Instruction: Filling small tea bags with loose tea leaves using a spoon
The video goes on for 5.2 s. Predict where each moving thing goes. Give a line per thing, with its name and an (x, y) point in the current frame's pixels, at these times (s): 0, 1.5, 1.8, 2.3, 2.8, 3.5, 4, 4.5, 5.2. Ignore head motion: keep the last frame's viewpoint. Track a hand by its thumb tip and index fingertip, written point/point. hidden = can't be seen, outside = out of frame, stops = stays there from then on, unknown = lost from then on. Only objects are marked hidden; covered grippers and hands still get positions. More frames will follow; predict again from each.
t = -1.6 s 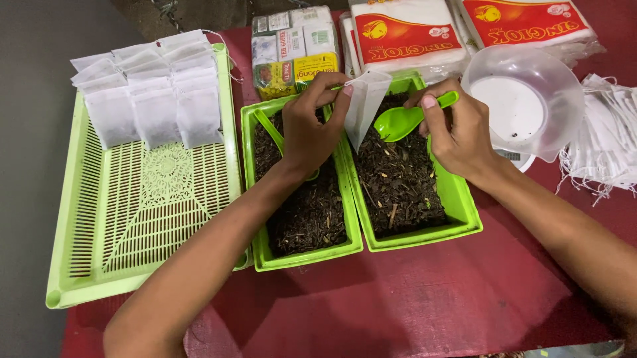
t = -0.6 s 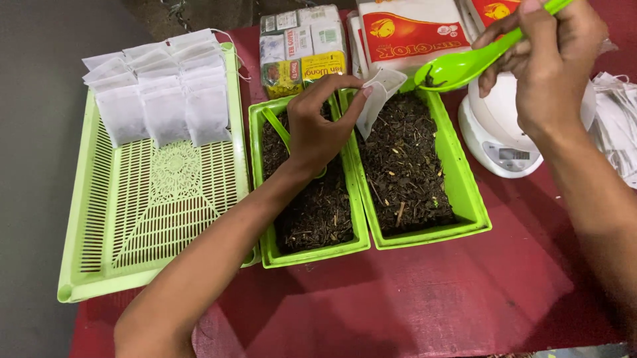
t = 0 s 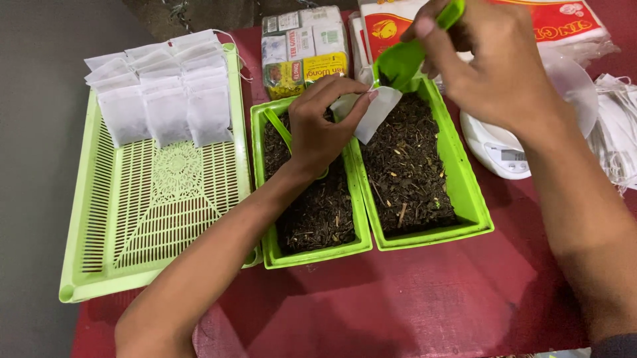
green plastic spoon: (410, 55) (425, 116) (425, 117) (442, 74) (435, 49) (424, 74) (431, 58) (453, 71) (399, 126)
white drawstring tea bag: (373, 111) (377, 101) (376, 102) (374, 103) (382, 109) (375, 111) (383, 107) (372, 98) (367, 99)
left hand: (375, 94)/(368, 90) (363, 88)/(359, 87) (361, 88)/(362, 85) (366, 92)/(364, 84) (371, 96)/(368, 85) (374, 98)/(374, 86) (376, 99)/(376, 92) (365, 90)/(361, 77) (356, 82)/(354, 79)
right hand: (419, 19)/(414, 36) (426, 91)/(431, 103) (432, 83)/(436, 108) (474, 31)/(469, 36) (460, 34)/(463, 35) (435, 72)/(442, 63) (444, 50)/(457, 47) (469, 34)/(483, 50) (405, 118)/(402, 109)

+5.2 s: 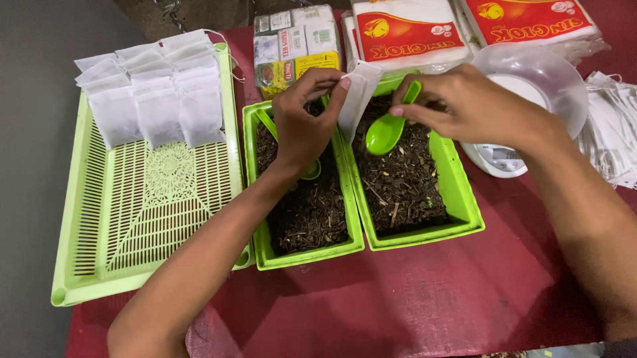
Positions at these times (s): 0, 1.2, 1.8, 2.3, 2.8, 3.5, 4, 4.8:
green plastic spoon: (390, 125) (436, 135) (431, 138) (416, 117) (396, 121) (391, 120) (389, 128) (391, 127)
right hand: (396, 118)/(393, 109) (431, 123)/(464, 122) (425, 120)/(454, 129) (421, 103)/(426, 102) (401, 113)/(403, 101) (398, 109)/(394, 106) (401, 120)/(389, 114) (402, 109)/(396, 113)

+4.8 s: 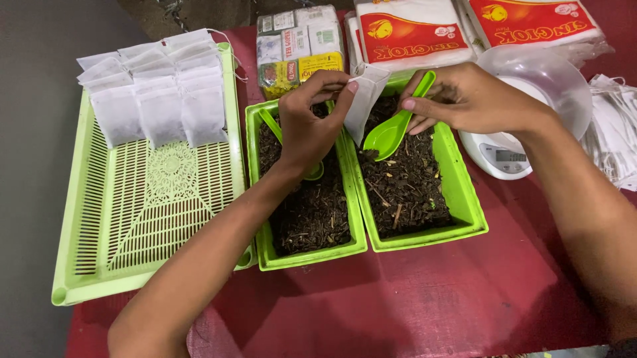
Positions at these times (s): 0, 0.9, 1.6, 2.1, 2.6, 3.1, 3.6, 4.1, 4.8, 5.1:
green plastic spoon: (395, 127) (446, 57) (427, 110) (424, 160) stops
white drawstring tea bag: (364, 101) (375, 114) (370, 92) (361, 105) (367, 63) (382, 86) (388, 73) (382, 65) (392, 97) (375, 77)
left hand: (354, 85)/(352, 81) (371, 101)/(370, 94) (349, 81)/(357, 66) (347, 91)/(361, 63) (367, 99)/(370, 91) (377, 107)/(371, 93) (370, 93)/(373, 96) (375, 102)/(373, 97) (377, 115)/(374, 95) (379, 112)/(372, 94)
right hand: (406, 109)/(400, 113) (471, 37)/(471, 33) (434, 82)/(438, 24) (383, 117)/(383, 114) (388, 99)/(393, 85) (393, 109)/(383, 86) (389, 96)/(383, 93) (387, 105)/(382, 90) (395, 105)/(389, 100) (388, 102)/(394, 100)

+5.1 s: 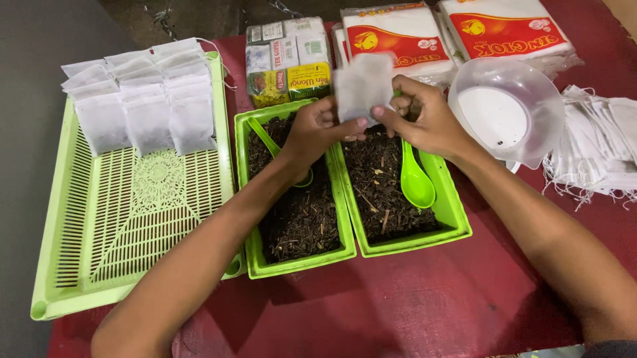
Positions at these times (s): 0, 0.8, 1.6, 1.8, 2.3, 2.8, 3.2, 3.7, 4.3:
white drawstring tea bag: (363, 89) (363, 88) (364, 88) (362, 88) (366, 86) (369, 93) (362, 92) (361, 96) (364, 114)
right hand: (376, 114)/(382, 111) (373, 121)/(370, 115) (376, 123)/(373, 120) (374, 124)/(369, 120) (375, 124)/(370, 119) (381, 122)/(378, 109) (374, 123)/(370, 106) stops

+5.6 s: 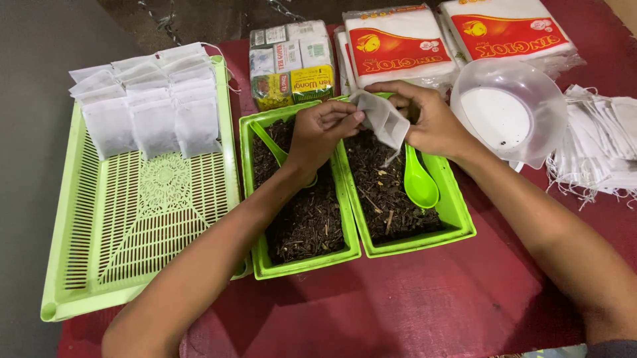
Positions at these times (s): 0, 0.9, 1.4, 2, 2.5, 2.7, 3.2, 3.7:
white drawstring tea bag: (381, 118) (377, 104) (380, 92) (382, 116) (370, 95) (372, 87) (371, 81) (365, 93)
left hand: (362, 114)/(359, 110) (359, 119)/(355, 99) (356, 101)/(357, 100) (356, 115)/(354, 106) (355, 109)/(353, 116) (365, 106)/(360, 107) (344, 94)/(349, 103) (356, 112)/(354, 103)
right hand: (380, 120)/(366, 86) (386, 111)/(374, 105) (378, 121)/(374, 105) (378, 125)/(371, 93) (379, 125)/(368, 101) (378, 119)/(367, 100) stops

